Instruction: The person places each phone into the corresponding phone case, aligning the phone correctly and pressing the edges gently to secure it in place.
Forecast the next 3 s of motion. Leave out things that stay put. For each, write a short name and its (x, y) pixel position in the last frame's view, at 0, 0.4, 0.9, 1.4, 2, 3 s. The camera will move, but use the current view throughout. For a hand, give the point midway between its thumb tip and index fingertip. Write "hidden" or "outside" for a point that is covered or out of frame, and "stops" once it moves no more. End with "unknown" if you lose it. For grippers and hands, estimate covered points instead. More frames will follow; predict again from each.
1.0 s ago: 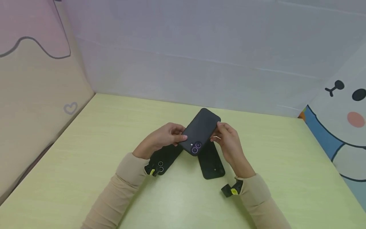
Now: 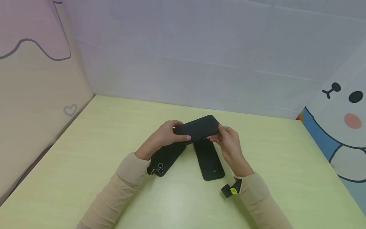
right hand: (217, 127) (216, 123) (213, 125) (211, 125) (211, 128) (211, 133)

